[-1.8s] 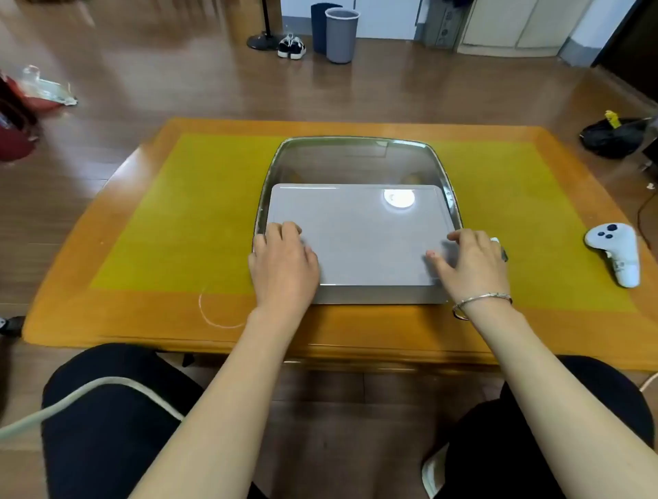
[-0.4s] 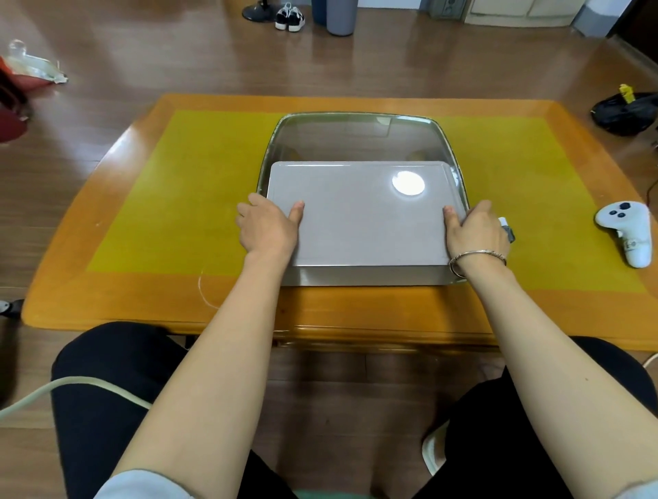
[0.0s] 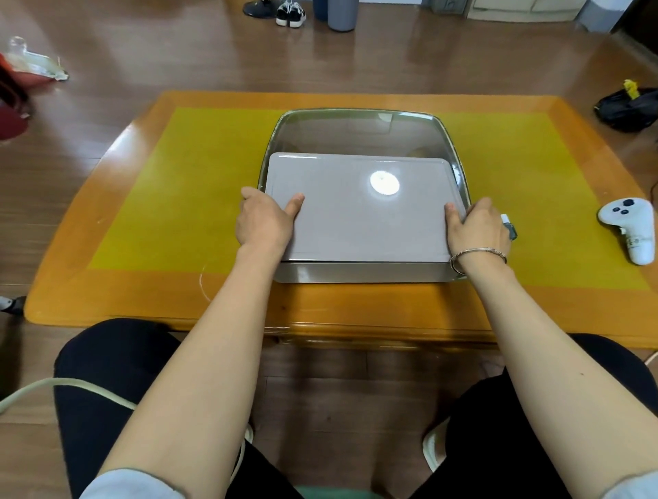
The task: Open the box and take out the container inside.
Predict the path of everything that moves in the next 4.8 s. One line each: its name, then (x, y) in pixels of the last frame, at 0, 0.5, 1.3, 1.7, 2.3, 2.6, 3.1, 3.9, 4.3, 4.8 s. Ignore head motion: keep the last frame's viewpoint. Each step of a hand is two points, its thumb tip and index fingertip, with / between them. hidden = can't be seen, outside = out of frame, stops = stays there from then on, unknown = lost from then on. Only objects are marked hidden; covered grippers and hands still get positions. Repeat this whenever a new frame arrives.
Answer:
gray box lid: (363, 208) (365, 204) (368, 186) (401, 110) (366, 47) (328, 119) (252, 134) (164, 190) (179, 211) (181, 214)
left hand: (298, 193)/(255, 198) (292, 191)/(252, 195) (286, 178)/(259, 178) (305, 134)/(285, 103) outside (270, 99)/(278, 81) (187, 159)/(193, 121) (106, 215)/(103, 190) (151, 227)/(135, 215) (211, 240)/(179, 226)
right hand: (452, 204)/(474, 211) (455, 199)/(476, 208) (446, 182)/(456, 201) (486, 112)/(493, 112) (412, 84)/(409, 88) (360, 165)/(364, 150) (331, 171)/(331, 190) (227, 214)/(225, 193) (232, 231)/(229, 217) (242, 255)/(236, 224)

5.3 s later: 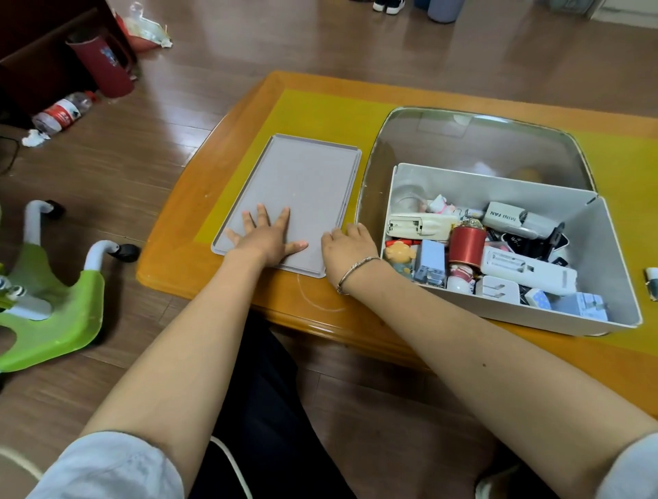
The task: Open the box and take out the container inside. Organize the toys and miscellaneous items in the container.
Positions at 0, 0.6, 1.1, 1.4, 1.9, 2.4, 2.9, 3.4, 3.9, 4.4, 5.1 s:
gray storage box: (504, 247) (504, 247) (499, 251) (486, 262) (485, 272) (464, 265) (464, 274) (462, 274) (485, 275) stops
small dark bottle with white cap: (652, 284) (652, 284) (652, 284) (652, 284) (652, 284) (645, 275) (638, 265) (630, 255) (582, 240) (578, 241) (583, 240)
white mini fan: (520, 221) (520, 221) (520, 221) (520, 221) (520, 221) (520, 221) (520, 221) (520, 221) (520, 221) (525, 247) (550, 262)
left hand: (306, 243)/(285, 207) (383, 205)/(368, 182) (389, 234)/(387, 185) (376, 242)/(373, 202) (368, 240)/(363, 197) (492, 213)/(480, 195) (499, 224)/(480, 209) (448, 219)/(472, 209) (530, 230)/(529, 207) (502, 258)/(502, 230) (444, 242)/(460, 214)
right hand: (335, 265)/(331, 230) (508, 242)/(515, 214) (601, 289)/(594, 239) (587, 312)/(580, 252) (595, 291)/(590, 253) (631, 276)/(646, 260) (639, 294)/(619, 278) (624, 258)/(633, 250) (576, 251)/(575, 243) stops

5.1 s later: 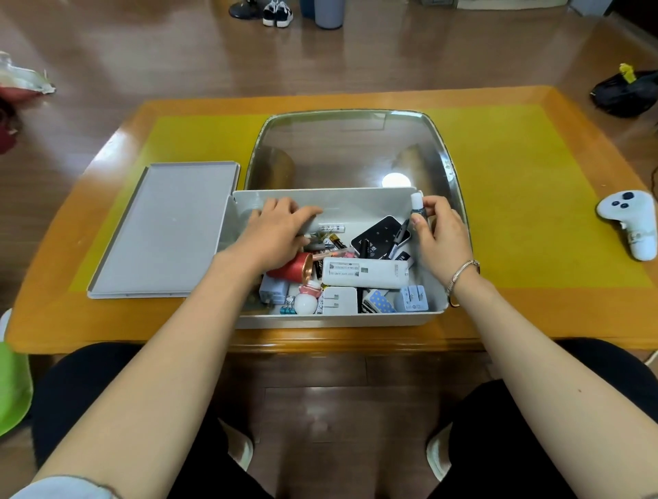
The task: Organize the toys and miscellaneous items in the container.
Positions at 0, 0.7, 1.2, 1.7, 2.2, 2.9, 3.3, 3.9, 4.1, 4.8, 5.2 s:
small dark bottle with white cap: (418, 205) (420, 204) (419, 204) (419, 204) (419, 205) (418, 206) (404, 212) (403, 221) (402, 224) (401, 233) (401, 233)
black pocket Wi-Fi device: (380, 239) (400, 232) (395, 233) (342, 192) (274, 218) (261, 240) stops
black pen: (398, 237) (392, 228) (390, 223) (331, 175) (265, 202) (267, 248) (268, 269) stops
white mini fan: (333, 242) (299, 260) stops
left hand: (308, 233)/(318, 205) (407, 252)/(386, 221) (396, 244)/(377, 227) (348, 183)/(332, 178) (301, 219)/(259, 204) (355, 220)/(346, 182) (385, 261)/(370, 247) (383, 262)/(368, 244) (383, 262)/(369, 244) (401, 256)/(403, 231) (400, 255)/(401, 239)
right hand: (416, 215)/(415, 204) (417, 214)/(418, 203) (416, 214)/(417, 203) (417, 215)/(418, 206) (415, 216)/(419, 205) (415, 216)/(419, 205) (403, 218)/(408, 207) (386, 233)/(395, 227) (382, 225)/(385, 214) (425, 217)/(424, 227) (424, 218)/(424, 227)

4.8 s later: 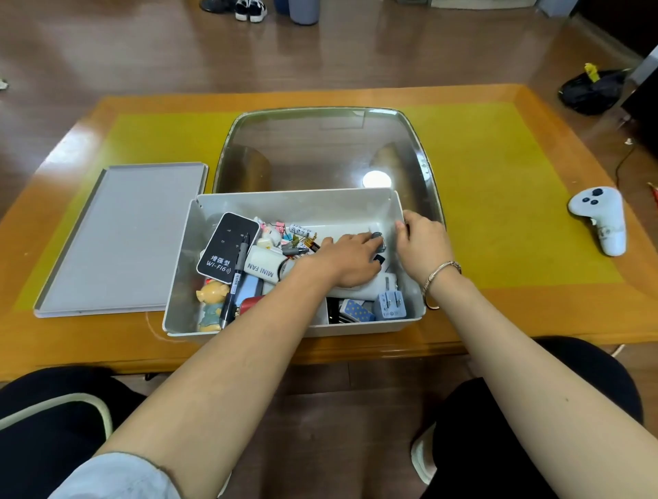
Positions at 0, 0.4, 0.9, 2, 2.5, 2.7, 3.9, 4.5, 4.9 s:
black pocket Wi-Fi device: (227, 247) (227, 247) (227, 247) (227, 247) (221, 243) (222, 242) (225, 229) (242, 229) (242, 229)
red cylindrical canister: (250, 306) (250, 306) (250, 306) (250, 306) (250, 306) (250, 306) (250, 306) (270, 311) (256, 246)
white and pink cat figurine: (270, 235) (270, 235) (270, 235) (270, 233) (258, 230) (260, 226) (344, 227) (354, 244) (346, 245)
left hand: (377, 259)/(380, 233) (377, 258)/(378, 241) (382, 255)/(377, 228) (199, 263)/(195, 234) (236, 267)/(205, 252) (236, 271)/(203, 251) (220, 241)/(214, 200) (283, 318)/(286, 289) (269, 254)/(257, 234)
right hand: (401, 218)/(401, 229) (400, 219)/(400, 229) (399, 218)/(399, 226) (271, 233)/(277, 232) (249, 230)/(270, 241) (255, 231)/(271, 242) (334, 234)/(335, 221) (345, 257)/(347, 232) (335, 255)/(338, 233)

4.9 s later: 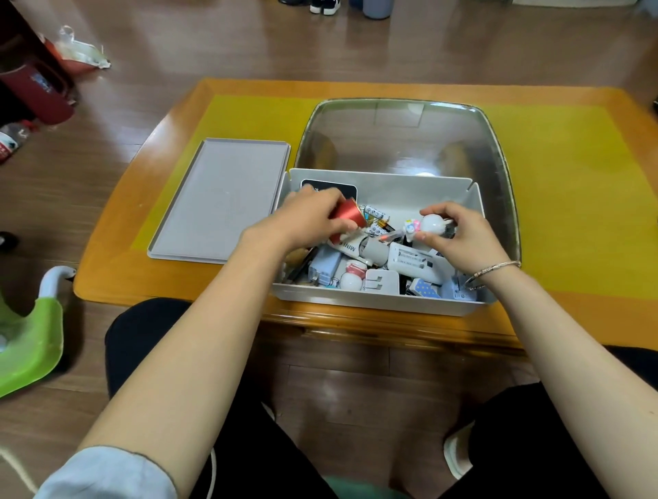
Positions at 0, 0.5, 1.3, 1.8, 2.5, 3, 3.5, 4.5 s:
red cylindrical canister: (347, 216) (299, 231) stops
white and pink cat figurine: (428, 226) (416, 226) (409, 229) (444, 208) (462, 197) (447, 198) (434, 209) (438, 207)
white cat figurine with black hat: (353, 277) (353, 277) (350, 278) (391, 216) (402, 217) (399, 202) stops
left hand: (355, 226)/(342, 208) (346, 254)/(350, 241) (354, 280)/(367, 271) (394, 234)/(389, 215) (408, 229)/(392, 224) (404, 209)/(402, 195) stops
right hand: (413, 235)/(419, 215) (403, 232)/(410, 214) (395, 232)/(402, 218) (430, 212)/(442, 194) (452, 199)/(460, 188) (449, 197)/(455, 189) (431, 197)/(430, 195) (441, 203)/(441, 190)

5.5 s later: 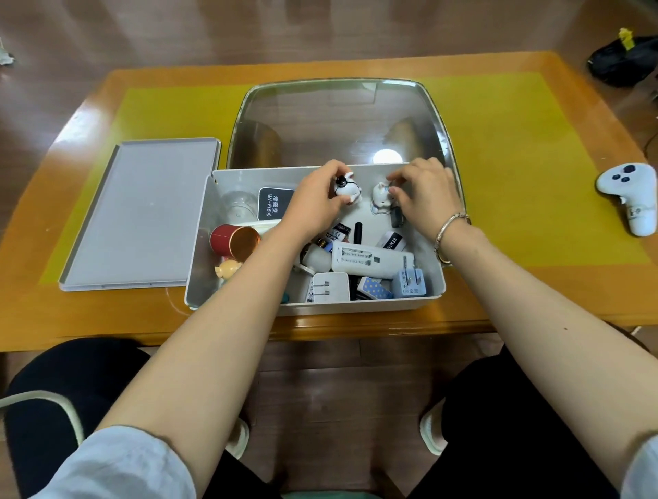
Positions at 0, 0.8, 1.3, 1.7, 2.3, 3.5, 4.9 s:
small dark bottle with white cap: (397, 217) (397, 217) (397, 217) (397, 217) (397, 217) (382, 216) (383, 218)
white cat figurine with black hat: (347, 189) (361, 197) (363, 196) stops
left hand: (348, 197)/(351, 180) (356, 201)/(357, 183) (356, 200)/(354, 183) (356, 197)/(356, 182) (379, 238)/(381, 226) (385, 239)/(379, 215) (356, 215)/(361, 175)
right hand: (393, 184)/(389, 175) (388, 190)/(388, 176) (390, 190)/(387, 175) (414, 182)/(411, 162) (419, 180)/(409, 175) (418, 180)/(408, 174) (394, 185)/(394, 175)

